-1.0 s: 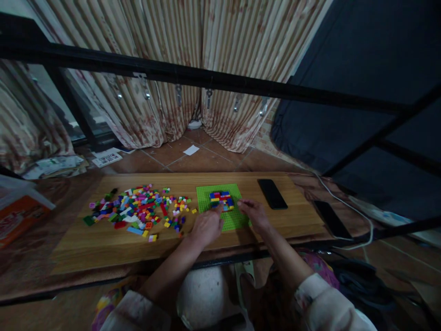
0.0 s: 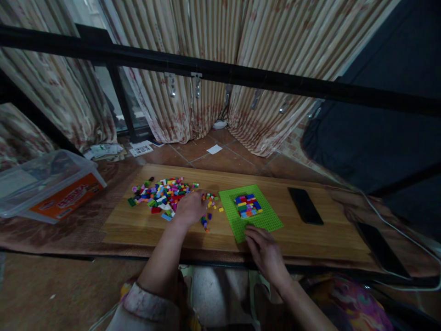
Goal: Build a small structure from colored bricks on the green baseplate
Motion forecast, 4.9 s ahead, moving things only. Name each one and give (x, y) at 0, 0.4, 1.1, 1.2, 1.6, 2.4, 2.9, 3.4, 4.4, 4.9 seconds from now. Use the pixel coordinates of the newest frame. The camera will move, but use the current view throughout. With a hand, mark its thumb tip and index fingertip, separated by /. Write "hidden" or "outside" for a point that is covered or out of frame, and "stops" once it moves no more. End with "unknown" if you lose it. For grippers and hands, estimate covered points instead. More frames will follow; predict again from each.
small yellow brick: (221, 210) (220, 209) (265, 211) (272, 211) (256, 201) hidden hidden (248, 202) hidden hidden
left hand: (207, 200)/(206, 196) (201, 196)/(200, 191) (232, 214)/(233, 204) (233, 213)/(234, 205) (235, 213)/(237, 204) (235, 213)/(237, 206) (235, 213)/(237, 206) (234, 212)/(235, 205) (208, 186)/(208, 181) (197, 184)/(198, 178)
right hand: (247, 237)/(241, 232) (223, 211)/(217, 206) unknown

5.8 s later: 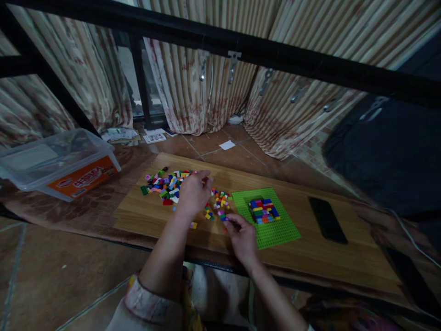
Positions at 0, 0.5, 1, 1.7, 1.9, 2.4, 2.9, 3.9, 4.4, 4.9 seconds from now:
small blue brick: (223, 218) (247, 217) (275, 221) (274, 211) (273, 211) (272, 206) (269, 206) hidden hidden hidden
left hand: (211, 179)/(211, 174) (246, 212)/(248, 216) (248, 208)/(250, 210) (251, 209)/(253, 214) (250, 209)/(252, 213) (250, 210)/(252, 212) (251, 211)/(252, 214) (266, 229)/(268, 222) (269, 235)/(270, 232) (264, 228)/(266, 225)
right hand: (227, 222)/(224, 218) (245, 220)/(243, 217) (276, 224)/(274, 220) (274, 213)/(273, 212) (273, 213)/(273, 211) (276, 209)/(275, 208) (273, 209)/(272, 207) (264, 232)/(261, 227) (270, 237)/(267, 233) (273, 227)/(269, 224)

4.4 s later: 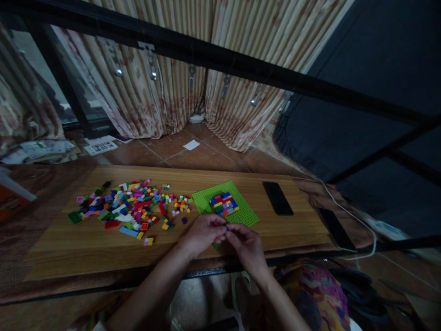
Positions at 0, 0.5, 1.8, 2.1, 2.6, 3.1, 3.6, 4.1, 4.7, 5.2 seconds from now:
small green brick: hidden hidden hidden hidden hidden hidden hidden hidden (240, 225) (236, 210)
left hand: (227, 230)/(228, 227) (223, 224)/(225, 221) (220, 221)/(223, 218) (220, 220)/(224, 218) (221, 222)/(225, 218) (215, 206)/(219, 209) (220, 207)/(227, 211) (223, 232)/(221, 241) (220, 219)/(216, 227) (217, 217)/(218, 222)
right hand: (227, 232)/(226, 228) (231, 221)/(228, 219) (228, 203)/(227, 200) (226, 200)/(229, 191) (222, 201)/(228, 192) (238, 199)/(237, 195) (220, 224)/(218, 216) (224, 239)/(223, 237) (239, 229)/(238, 225) (239, 214)/(237, 210)

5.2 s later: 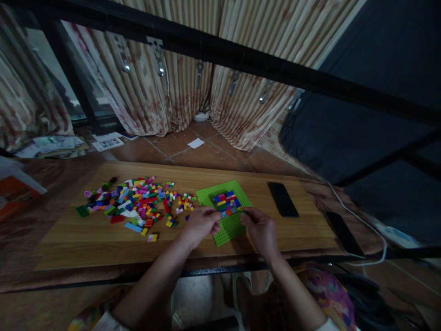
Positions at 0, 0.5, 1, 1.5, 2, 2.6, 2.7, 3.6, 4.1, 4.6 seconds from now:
small pink brick: hidden hidden hidden hidden (217, 215) (220, 217) (222, 219) (228, 212) (230, 205) (230, 206)
left hand: (220, 216)/(221, 221) (220, 214)/(220, 220) (219, 214)/(219, 221) (219, 212)/(218, 220) (220, 210)/(219, 213) (222, 213)/(222, 211) (223, 215)/(224, 215) (225, 217)/(226, 221) stops
right hand: (243, 214)/(241, 210) (236, 208)/(234, 206) (234, 207)/(236, 207) (236, 201)/(239, 198) (236, 202)/(237, 199) (222, 218)/(222, 214) (223, 220)/(222, 216) (233, 212)/(231, 211) (233, 205)/(231, 206) (233, 206)/(233, 205)

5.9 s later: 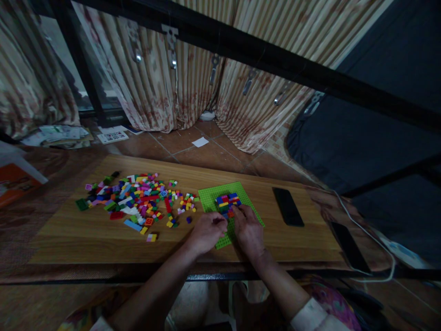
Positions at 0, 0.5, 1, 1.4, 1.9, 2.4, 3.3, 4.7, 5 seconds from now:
left hand: (227, 224)/(228, 227) (227, 225)/(228, 228) (226, 223)/(228, 221) (231, 232)/(236, 228) (228, 228)/(232, 218) (225, 225)/(230, 217) (177, 195)/(183, 193) (224, 218)/(226, 221) (224, 219)/(227, 222)
right hand: (237, 217)/(231, 207) (238, 217)/(231, 207) (247, 220)/(240, 212) (233, 234)/(226, 228) (231, 233)/(230, 230) (226, 231)/(225, 226) (191, 206)/(189, 208) (235, 209)/(229, 208) (236, 211)/(229, 208)

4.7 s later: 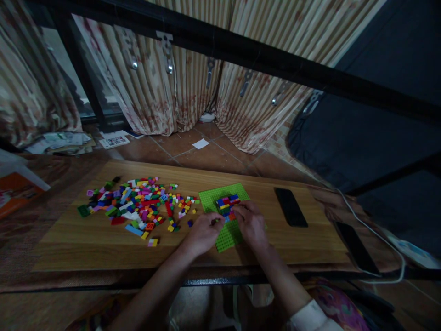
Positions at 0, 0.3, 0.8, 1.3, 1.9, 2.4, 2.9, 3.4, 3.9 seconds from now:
small magenta brick: hidden hidden hidden (219, 224) (233, 217) (242, 213) (241, 213) hidden hidden
left hand: (225, 221)/(228, 224) (225, 222)/(229, 225) (225, 223)/(229, 227) (218, 207)/(228, 216) (229, 214)/(239, 222) (237, 227)/(235, 224) (234, 229)/(234, 231) (233, 230)/(233, 232) (232, 231)/(232, 234)
right hand: (236, 211)/(230, 211) (238, 213)/(230, 210) (237, 217)/(230, 208) (239, 232)/(233, 226) (230, 236)/(225, 233) (243, 213)/(242, 211) (244, 213)/(242, 211) (245, 211)/(241, 213) (244, 208)/(240, 209)

